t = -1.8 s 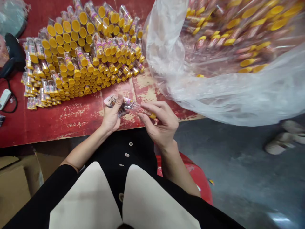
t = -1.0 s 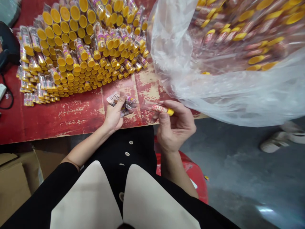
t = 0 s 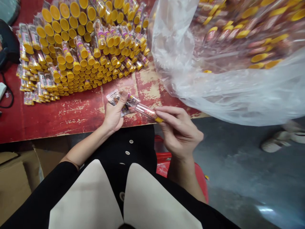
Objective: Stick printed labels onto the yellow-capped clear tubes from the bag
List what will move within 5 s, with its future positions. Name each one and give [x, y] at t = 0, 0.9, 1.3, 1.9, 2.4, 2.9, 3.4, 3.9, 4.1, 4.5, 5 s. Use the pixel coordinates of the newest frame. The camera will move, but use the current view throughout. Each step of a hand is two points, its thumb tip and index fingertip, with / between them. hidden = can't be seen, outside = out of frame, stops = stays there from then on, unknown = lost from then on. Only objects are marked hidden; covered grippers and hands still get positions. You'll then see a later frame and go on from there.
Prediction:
stack of printed labels: [118, 101] [123, 107] [119, 105] [98, 100] [112, 94] [116, 97] [115, 103] [119, 102] [118, 99] [121, 103] [112, 96]
yellow-capped clear tube: [147, 113] [138, 105] [132, 101] hidden hidden hidden hidden hidden hidden hidden hidden
yellow-capped clear tube: hidden hidden hidden hidden [212, 26] [146, 95] [174, 98] [146, 106] [141, 107] [136, 101] [127, 92]
left hand: [129, 89]/[128, 96] [138, 104]/[136, 106] [136, 103]/[133, 103] [104, 91]/[105, 89] [125, 84]/[119, 87] [131, 85]/[120, 92] [126, 91]/[121, 98] [132, 92]/[128, 96] [132, 93]/[130, 92] [137, 101]/[134, 105] [125, 91]/[125, 93]
right hand: [156, 122]/[156, 113] [143, 115]/[143, 104] [139, 108]/[139, 102] [132, 34]/[129, 19] [175, 44]/[181, 40] [137, 86]/[137, 93] [185, 101]/[181, 84] [152, 117]/[159, 104] [145, 118]/[150, 101] [144, 112]/[144, 102] [137, 99]/[134, 91]

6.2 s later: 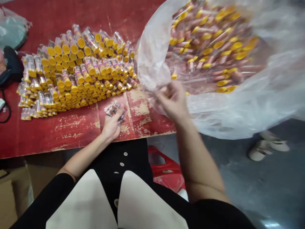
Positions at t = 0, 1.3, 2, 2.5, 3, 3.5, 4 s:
stack of printed labels: [114, 111] [110, 121] [110, 120] [112, 123] [100, 116] [84, 117] [113, 112]
yellow-capped clear tube: [162, 94] [131, 125] [124, 122] [124, 120] [111, 107] hidden hidden
left hand: [124, 106]/[119, 108] [117, 116]/[117, 118] [124, 121]/[121, 120] [127, 127]/[125, 124] [108, 113]/[110, 110] [91, 110]/[89, 108] [120, 105]/[117, 106]
right hand: [151, 91]/[153, 88] [131, 126]/[135, 120] [129, 134]/[127, 117] [131, 126]/[128, 121] [118, 112]/[117, 107] [137, 67]/[134, 61] unknown

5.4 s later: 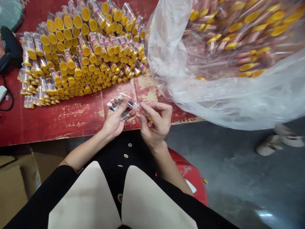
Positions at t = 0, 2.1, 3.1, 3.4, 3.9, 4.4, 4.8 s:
stack of printed labels: [118, 106] [112, 100] [109, 105] [116, 109] [113, 106] [116, 104] [116, 106]
yellow-capped clear tube: hidden hidden [146, 101] [151, 103] [141, 110] [139, 114] [131, 107]
left hand: [130, 96]/[126, 100] [121, 91]/[117, 94] [115, 94]/[114, 99] [123, 98]/[121, 102] [126, 99]/[122, 101] [131, 104]/[126, 103] [131, 105]/[130, 105]

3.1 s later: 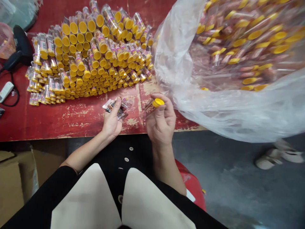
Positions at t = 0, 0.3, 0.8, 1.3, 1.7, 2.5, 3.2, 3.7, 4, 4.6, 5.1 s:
stack of printed labels: [115, 107] [122, 111] [119, 109] [122, 106] [123, 109] [117, 98] [104, 99] [123, 102] [125, 101] [118, 110] [125, 114]
yellow-capped clear tube: [153, 106] [158, 108] [148, 114] [145, 118] [137, 111] [130, 95] [86, 48] hidden hidden hidden hidden
yellow-capped clear tube: hidden hidden hidden hidden hidden hidden hidden hidden [151, 97] [153, 106] [149, 116]
left hand: [122, 97]/[121, 102] [130, 102]/[127, 105] [133, 103]/[128, 104] [137, 107]/[132, 106] [139, 109]/[136, 108] [134, 98]/[128, 98] [108, 89]/[108, 91] [133, 94]/[130, 96] [134, 92]/[131, 94] [126, 97]/[122, 106] [133, 101]/[130, 108]
right hand: [161, 105]/[151, 98] [163, 113]/[165, 100] [147, 123]/[159, 116] [149, 125]/[151, 120] [143, 123]/[148, 113] [137, 101]/[136, 98] [90, 45]/[89, 42] unknown

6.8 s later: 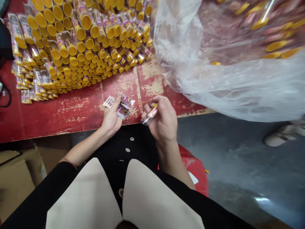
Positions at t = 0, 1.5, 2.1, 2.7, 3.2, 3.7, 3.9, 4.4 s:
stack of printed labels: [117, 106] [116, 106] [119, 107] [129, 114] [126, 112] [104, 113] [88, 114] [122, 73]
yellow-capped clear tube: [150, 114] [145, 107] [142, 115] [143, 115] [140, 110] [58, 16] [84, 15] hidden
left hand: [123, 91]/[120, 99] [123, 96]/[120, 101] [135, 105]/[129, 100] [149, 123]/[141, 114] [145, 118]/[137, 110] [108, 104]/[104, 99] [92, 102]/[91, 100] [134, 57]/[125, 70]
right hand: [159, 99]/[152, 102] [155, 109]/[150, 100] [154, 121]/[153, 115] [146, 123]/[147, 113] [144, 118]/[147, 111] [74, 31]/[67, 21] [103, 18]/outside outside/[212, 6]

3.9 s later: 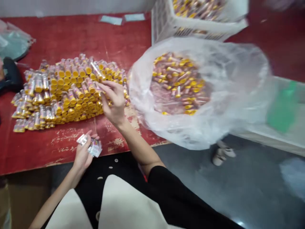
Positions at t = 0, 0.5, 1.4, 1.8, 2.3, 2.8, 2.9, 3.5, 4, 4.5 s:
stack of printed labels: [90, 144] [119, 119] [118, 129] [116, 127] [119, 127] [120, 128] [120, 128] [120, 128] [125, 130] [123, 131]
yellow-capped clear tube: hidden hidden [138, 127] [136, 130] [142, 136] [137, 128] [138, 130] [142, 131] [140, 132] [134, 127]
left hand: [94, 135]/[93, 132] [127, 113]/[120, 116] [129, 122]/[122, 127] [123, 119]/[120, 127] [128, 120]/[126, 129] [132, 122]/[127, 124] [131, 119]/[126, 126] [133, 121]/[128, 125] [143, 133]/[136, 132] [142, 136]/[135, 133]
right hand: [110, 90]/[103, 82] [163, 87]/[162, 89] [131, 120]/[133, 121] [140, 128]/[142, 115] [140, 139]/[143, 129] [142, 141]/[145, 131] [142, 142]/[145, 133] [145, 141]/[149, 133] [144, 142]/[147, 129] [140, 133]/[141, 129]

